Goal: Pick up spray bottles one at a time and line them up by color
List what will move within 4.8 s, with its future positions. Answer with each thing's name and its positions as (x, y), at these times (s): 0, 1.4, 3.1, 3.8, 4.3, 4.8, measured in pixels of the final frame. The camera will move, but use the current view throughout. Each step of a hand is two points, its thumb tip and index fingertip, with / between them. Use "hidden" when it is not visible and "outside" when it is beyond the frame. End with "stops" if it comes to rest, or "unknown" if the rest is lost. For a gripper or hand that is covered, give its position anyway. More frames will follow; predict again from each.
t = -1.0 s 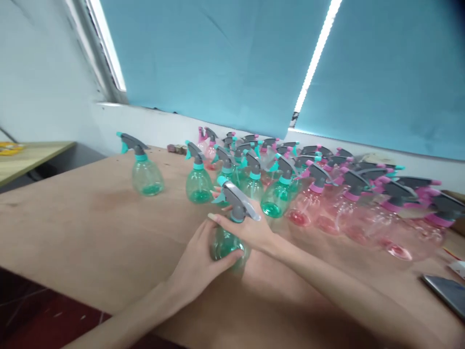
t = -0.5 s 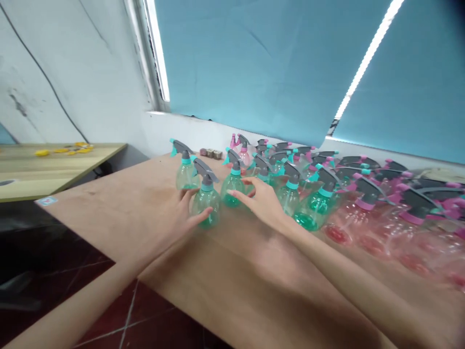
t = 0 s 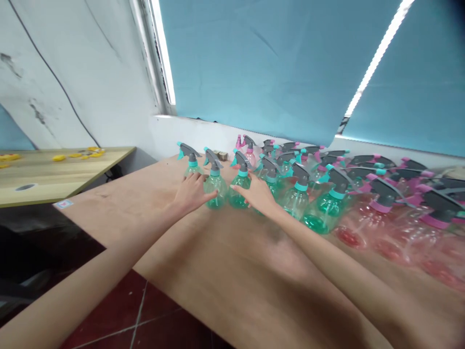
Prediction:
green spray bottle with gray head: (214, 184) (218, 173) stops
green spray bottle with gray head: (240, 184) (295, 250) hidden (419, 279) (411, 278) (415, 278)
left hand: (216, 190)/(209, 180) (307, 290)/(293, 231) (361, 309)/(347, 258) (363, 309)/(348, 261) stops
right hand: (235, 187)/(243, 175) (296, 266)/(305, 244) unknown

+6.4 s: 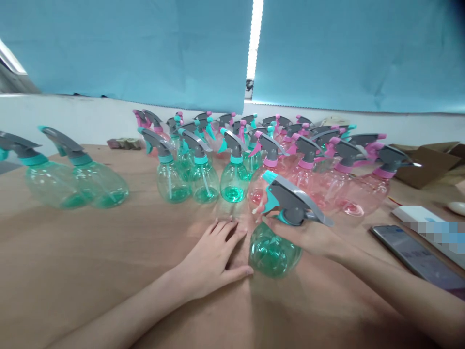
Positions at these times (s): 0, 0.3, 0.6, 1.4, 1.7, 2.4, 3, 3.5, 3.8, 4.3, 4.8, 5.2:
left hand: (254, 273)/(250, 231) (253, 274)/(250, 232) (253, 272)/(249, 230) (251, 263)/(249, 235) (246, 247)/(252, 242) (249, 258)/(246, 234) (250, 263)/(247, 230) stops

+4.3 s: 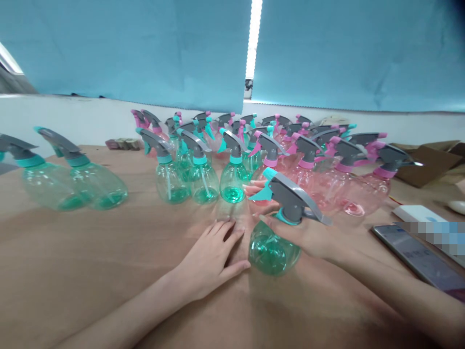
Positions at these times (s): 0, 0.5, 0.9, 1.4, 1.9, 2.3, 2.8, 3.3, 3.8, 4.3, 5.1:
left hand: (250, 265)/(245, 231) (249, 265)/(246, 232) (248, 264)/(245, 232) (243, 298)/(235, 258) (238, 288)/(233, 253) (240, 293)/(234, 256) stops
right hand: (264, 215)/(261, 217) (263, 216)/(261, 218) (264, 216)/(260, 217) (263, 217)/(265, 223) (264, 217)/(261, 220) (263, 216)/(264, 222) (267, 220)/(259, 224) (263, 219)/(247, 208) (263, 216)/(254, 220) (264, 217)/(256, 219) (264, 217)/(259, 220)

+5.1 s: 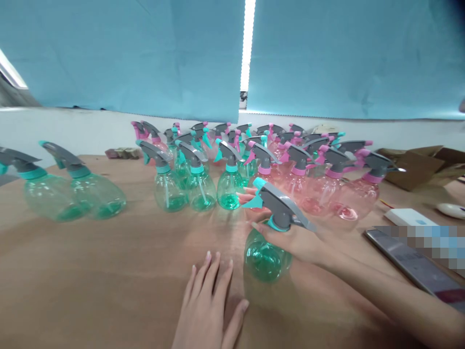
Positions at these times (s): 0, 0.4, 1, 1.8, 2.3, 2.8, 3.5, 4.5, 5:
green spray bottle with gray head: (271, 241) (271, 241) (273, 241) (230, 259) (114, 256) (122, 205) (134, 193) (132, 187) (132, 187)
green spray bottle with gray head: (169, 183) (169, 183) (169, 183) (169, 183) (169, 183) (165, 193) (175, 190) (225, 238) (270, 240)
left hand: (239, 300)/(233, 264) (239, 298)/(233, 263) (240, 299)/(233, 264) (216, 300)/(199, 253) (140, 266)/(110, 231) (134, 214)/(112, 198) (141, 200)/(122, 185) (231, 278)/(214, 223) (270, 295)/(259, 224)
right hand: (258, 224)/(253, 227) (260, 225)/(252, 226) (260, 226)/(252, 224) (203, 240)/(198, 239) (55, 246)/(78, 213) (126, 176)/(132, 164) (151, 163)/(162, 159) (197, 251)/(205, 205) (266, 228)/(251, 205)

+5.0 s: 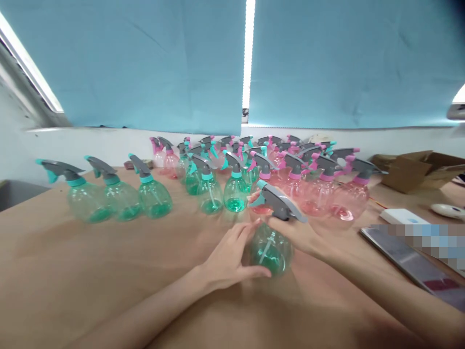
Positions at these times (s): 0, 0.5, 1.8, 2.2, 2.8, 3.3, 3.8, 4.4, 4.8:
left hand: (272, 278)/(261, 221) (248, 265)/(246, 230) stops
right hand: (266, 220)/(254, 202) (272, 220)/(266, 215) (265, 215)/(260, 212) (267, 216)/(262, 215) (269, 214)/(265, 212) (272, 215)/(268, 211) (265, 215)/(255, 208) (265, 216)/(258, 211) (265, 214)/(258, 212)

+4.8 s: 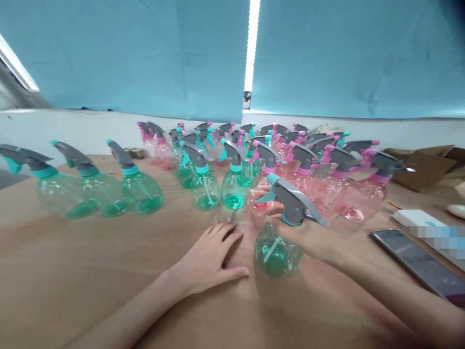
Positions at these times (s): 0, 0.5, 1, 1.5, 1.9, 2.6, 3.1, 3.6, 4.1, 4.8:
right hand: (270, 218)/(261, 215) (271, 218)/(267, 218) (272, 219)/(267, 216) (275, 222)/(267, 222) (280, 222)/(270, 221) (271, 217)/(267, 215) (269, 214)/(264, 215) (271, 216)/(265, 215) (271, 215)/(267, 217) (274, 217)/(273, 222)

